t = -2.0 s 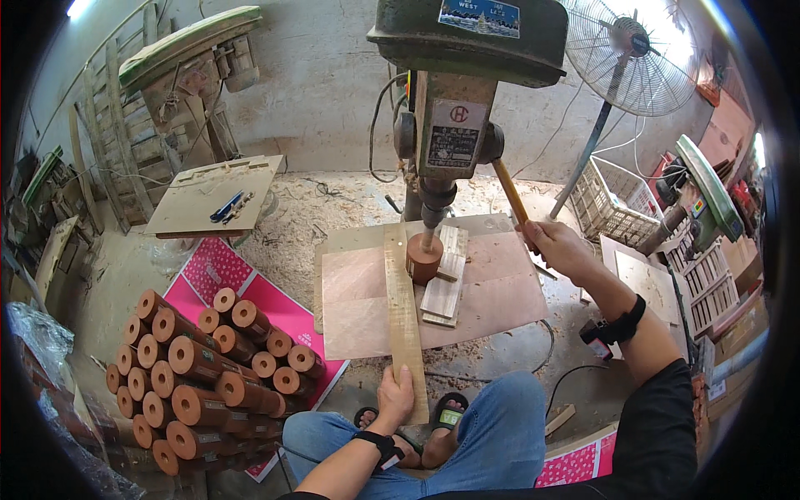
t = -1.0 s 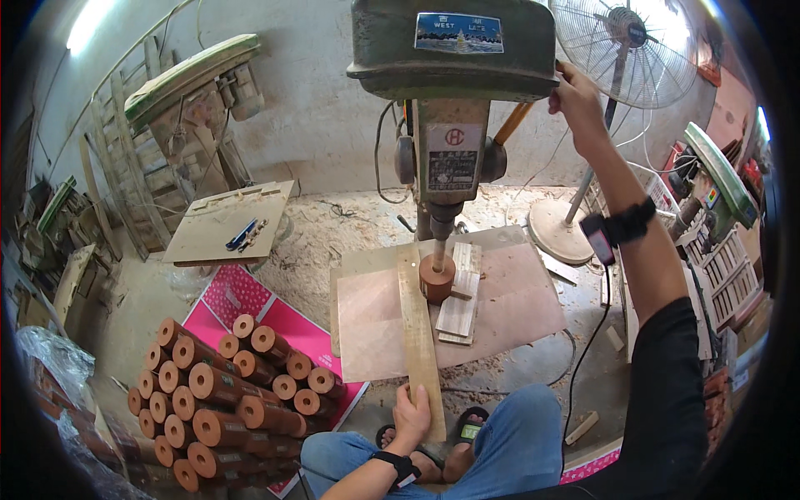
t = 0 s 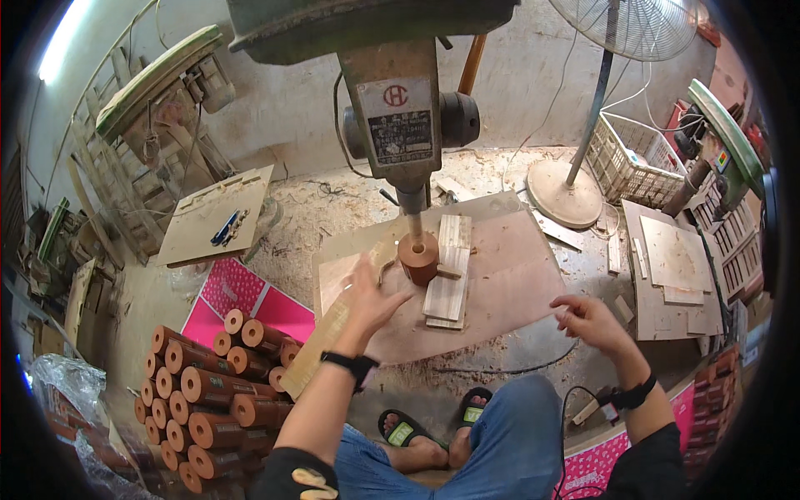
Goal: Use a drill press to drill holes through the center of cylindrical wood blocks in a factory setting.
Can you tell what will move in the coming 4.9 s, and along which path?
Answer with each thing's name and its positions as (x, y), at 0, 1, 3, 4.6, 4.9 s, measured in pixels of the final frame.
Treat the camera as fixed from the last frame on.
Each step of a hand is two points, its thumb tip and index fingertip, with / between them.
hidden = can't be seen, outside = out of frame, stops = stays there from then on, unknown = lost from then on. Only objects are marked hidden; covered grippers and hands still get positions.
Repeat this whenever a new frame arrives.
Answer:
brown wooden cylinder: (419, 257) (544, 392) (630, 497) hidden hidden
brown wooden cylinder: (206, 387) hidden hidden (407, 272) (410, 264)
left hand: (407, 292)/(366, 253) (485, 420)/(515, 358) (380, 415)/(369, 395) (414, 291)/(382, 255) (424, 285)/(393, 254)
right hand: (557, 315)/(552, 308) (546, 424)/(572, 363) (637, 419)/(636, 411) (553, 362)/(552, 345) (538, 366)/(536, 352)

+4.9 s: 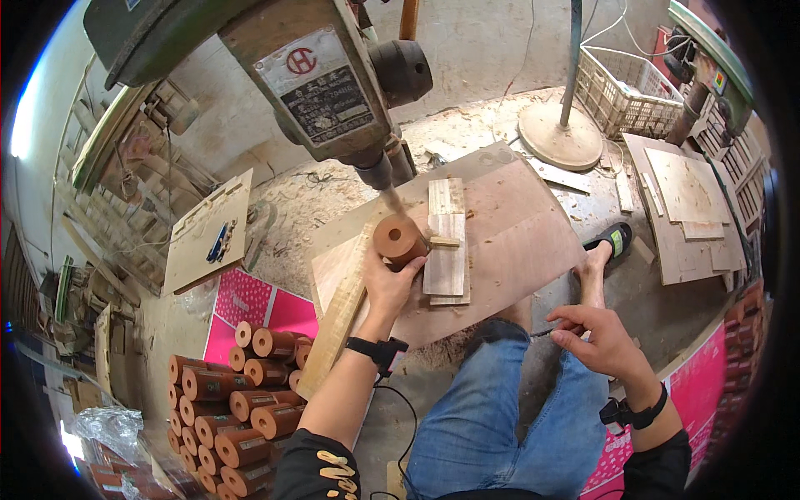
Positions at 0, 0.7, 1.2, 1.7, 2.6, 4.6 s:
drill press feed lever: (409, 20) (409, 20) (418, 5) outside (480, 136) (432, 36)
long wooden clamping stick: (338, 319) (346, 303) (414, 318) (417, 310) (413, 311) (416, 320)
left hand: (421, 260)/(383, 232) (327, 370)/(312, 373) (426, 370)/(436, 375) (429, 362)/(435, 359) (429, 364)/(436, 360) (434, 372)/(438, 368)
right hand: (557, 336)/(554, 319) (470, 42)/(466, 45) outside outside (508, 179)/(501, 154) (426, 11)/(415, 20)

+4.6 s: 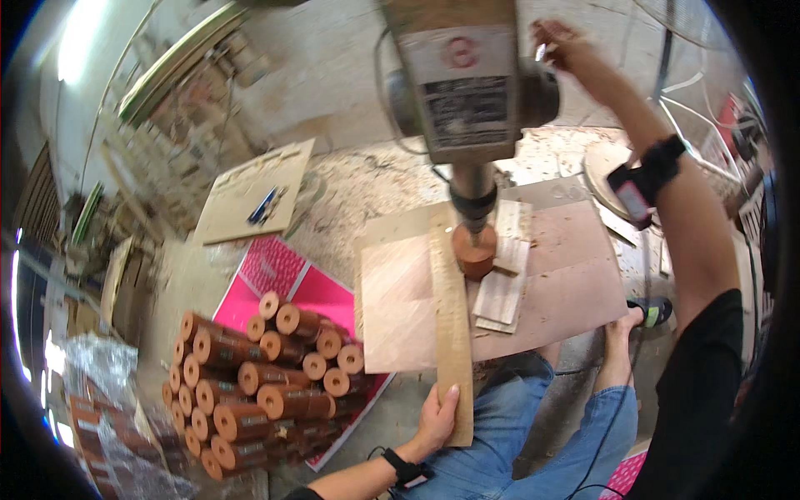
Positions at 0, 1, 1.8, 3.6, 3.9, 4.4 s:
drill press feed lever: (541, 52) (627, 118) (524, 34) stops
long wooden clamping stick: (451, 331) (456, 318) (408, 294) (385, 305) stops
left hand: (456, 387)/(459, 383) (457, 378)/(457, 374) (383, 368)/(359, 339) (398, 409)/(391, 381) (248, 420)/(228, 400) (249, 433)/(223, 392)
right hand: (540, 25)/(527, 31) (686, 146)/(679, 121) (594, 148)/(598, 112) outside (664, 430)/(662, 422) (610, 415)/(611, 407)

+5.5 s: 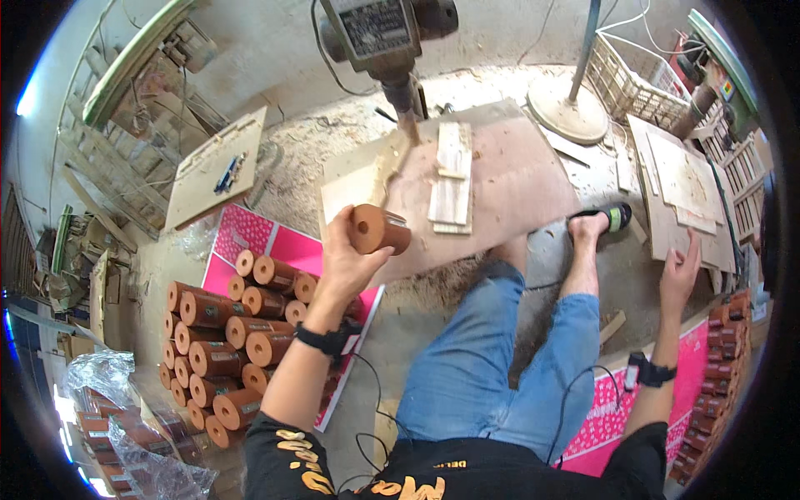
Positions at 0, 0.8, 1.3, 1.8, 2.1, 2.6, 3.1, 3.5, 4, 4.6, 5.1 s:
drill press feed lever: (431, 2) (431, 2) (431, 2) (431, 2) (431, 2) outside (503, 51) (483, 73) outside outside (475, 59)
long wooden clamping stick: (372, 185) (372, 185) (396, 223) (408, 243) (412, 251) (418, 251) (414, 240) (414, 240) (411, 240) (416, 238) (420, 239)
brown wooden cylinder: (379, 231) (411, 166) (418, 163) stops
left hand: (387, 249)/(351, 207) (421, 189)/(400, 159) (620, 225)/(614, 165) (454, 287)/(443, 276) (415, 300)/(419, 298) (431, 301)/(427, 304) (434, 302)/(426, 299) (434, 302)/(426, 302) (436, 304)/(422, 301) (436, 302)/(426, 303) (437, 306)/(427, 306)
right hand: (667, 255)/(681, 233) (595, 294)/(598, 277) (559, 262)/(559, 240) (528, 125)/(524, 111) (519, 13)/(511, 11) outside (532, 53)/(499, 40) (489, 96)/(491, 83) outside outside (473, 33)/(464, 46)

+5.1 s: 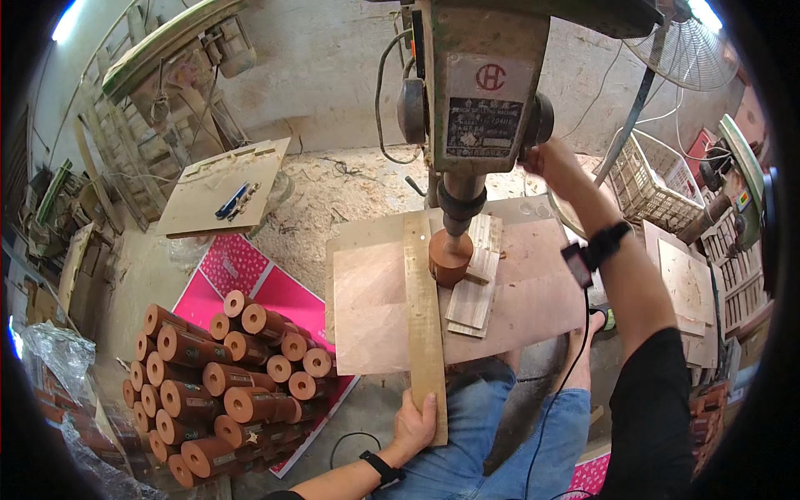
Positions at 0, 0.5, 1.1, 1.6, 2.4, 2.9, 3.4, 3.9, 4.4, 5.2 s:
drill press feed lever: (525, 155) (588, 121) (539, 58) stops
long wooden clamping stick: (424, 327) (414, 330) (376, 301) (365, 324) stops
brown wooden cylinder: (450, 257) (450, 257) (450, 257) (441, 254) (605, 481) (608, 478) hidden hidden hidden hidden
brown wooden cylinder: (186, 400) (186, 400) (186, 400) (186, 400) (186, 400) (186, 400) (186, 400) (164, 405) (277, 400) (367, 316)
left hand: (430, 395)/(417, 391) (434, 395)/(401, 378) (348, 378)/(321, 350) (458, 266)/(435, 239) (452, 404)/(455, 373) (364, 402)/(347, 374) (229, 413)/(202, 389) (199, 402)/(158, 392) (290, 432)/(235, 382) (386, 331)/(342, 296)
right hand: (529, 125)/(515, 136) (631, 123)/(622, 120) (547, 101)/(554, 96) (594, 412)/(593, 398) (595, 472)/(604, 487) (598, 473)/(610, 493) (624, 430)/(628, 426) (598, 387)/(600, 377) (481, 441)/(482, 421) (614, 387)/(627, 367)

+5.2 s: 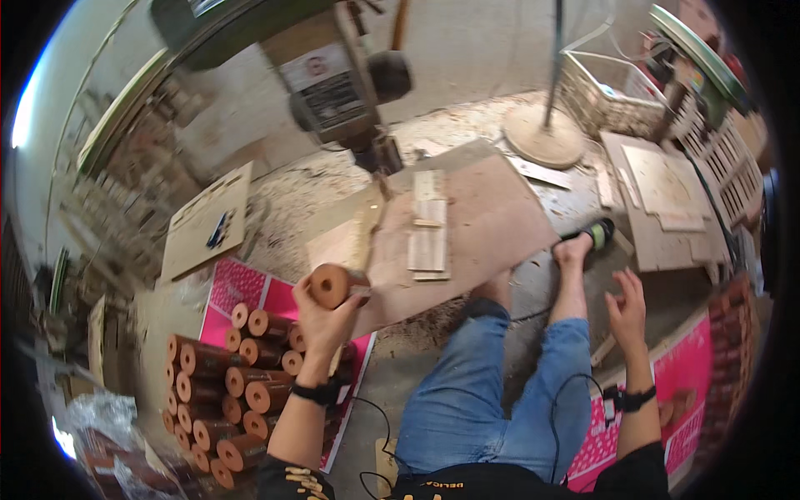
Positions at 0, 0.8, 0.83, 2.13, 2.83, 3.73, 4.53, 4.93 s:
drill press feed lever: (400, 25) (400, 25) (400, 25) (392, 21) (439, 126) (383, 28) (437, 99) (397, 34)
long wooden clamping stick: (360, 244) (360, 244) (360, 244) (348, 289) (391, 289) (387, 287) (387, 285) (349, 286)
brown wooden cylinder: (338, 286) (386, 224) (386, 224) (391, 219) stops
left hand: (356, 295)/(312, 275) (404, 241)/(374, 224) (403, 240)/(375, 224) (339, 361)/(326, 375) (419, 346)/(411, 347) (421, 345)/(411, 349) (431, 350)/(389, 342) (350, 363)/(313, 347)
right hand: (611, 298)/(617, 275) (575, 305)/(577, 286) (574, 302)/(576, 283) outside/(383, 5) (459, 161)/(461, 144) outside (473, 97)/(482, 110) (393, 5)/(396, 15)

